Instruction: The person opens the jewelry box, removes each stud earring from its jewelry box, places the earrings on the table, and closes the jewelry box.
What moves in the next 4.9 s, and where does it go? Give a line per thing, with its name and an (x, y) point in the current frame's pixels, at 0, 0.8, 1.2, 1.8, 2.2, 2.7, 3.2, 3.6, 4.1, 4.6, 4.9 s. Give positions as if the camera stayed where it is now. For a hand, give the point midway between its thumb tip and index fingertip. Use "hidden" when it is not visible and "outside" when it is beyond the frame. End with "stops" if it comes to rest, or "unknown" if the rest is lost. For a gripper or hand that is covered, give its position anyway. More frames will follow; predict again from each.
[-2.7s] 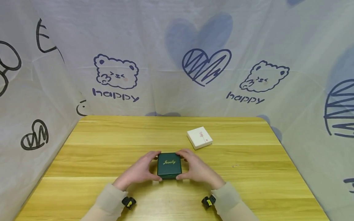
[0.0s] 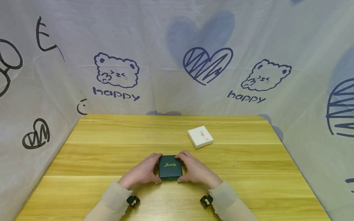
dark green jewelry box: (170, 168) (191, 167) (203, 166) (216, 165) stops
left hand: (162, 164) (180, 163) (191, 163) (203, 166) (205, 167) (203, 166) (193, 153) (188, 144) (188, 140) (191, 139) (191, 139)
right hand: (174, 166) (192, 163) (204, 162) (217, 161) (220, 161) (218, 157) (214, 140) (207, 133) (203, 133) stops

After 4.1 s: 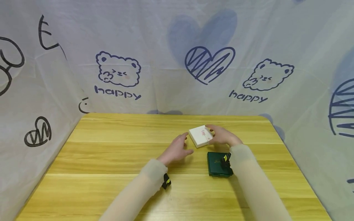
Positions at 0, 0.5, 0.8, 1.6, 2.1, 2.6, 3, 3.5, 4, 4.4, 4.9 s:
white box lid with pink flower: (201, 136) (200, 135) (200, 136) (191, 141) (183, 146) (175, 152) (172, 157) (172, 162) stops
white jewelry box base with black insert: (201, 139) (200, 139) (199, 139) (191, 145) (183, 149) (175, 156) (172, 161) (172, 166) stops
left hand: (189, 139) (192, 138) (192, 139) (183, 140) (175, 144) (168, 151) (166, 155) (164, 159) stops
right hand: (204, 133) (203, 133) (202, 133) (194, 138) (187, 142) (180, 149) (176, 154) (175, 159) stops

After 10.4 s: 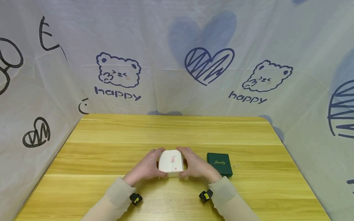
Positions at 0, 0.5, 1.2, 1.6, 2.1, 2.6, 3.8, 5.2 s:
white box lid with pink flower: (170, 161) (168, 160) (152, 149) (139, 141) (131, 140) (127, 139) (124, 138) (123, 139)
left hand: (166, 160) (163, 158) (148, 149) (136, 142) (128, 140) (124, 139) (122, 138) (165, 154)

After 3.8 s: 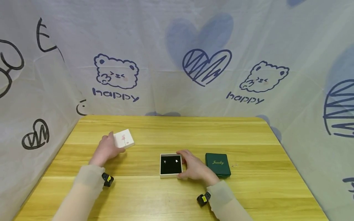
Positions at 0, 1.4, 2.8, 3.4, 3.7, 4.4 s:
small silver stud earring: (165, 161) (165, 161) (165, 162) (165, 162) (165, 162) (151, 161)
left hand: (120, 139) (164, 155) (165, 160) (164, 161) (164, 161) (150, 159)

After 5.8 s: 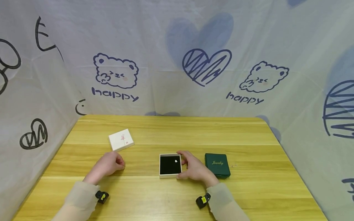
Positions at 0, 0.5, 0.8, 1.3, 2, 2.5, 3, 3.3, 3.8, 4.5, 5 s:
small silver stud earring: (176, 161) (176, 161) (176, 161) (176, 161) (176, 161) (176, 161) (176, 161) (176, 162) (175, 162) (173, 160) (164, 157)
left hand: (126, 164) (129, 154) (142, 149) (163, 149) (174, 157) (175, 159) (175, 159) (175, 159) (174, 160) (172, 158) (163, 156)

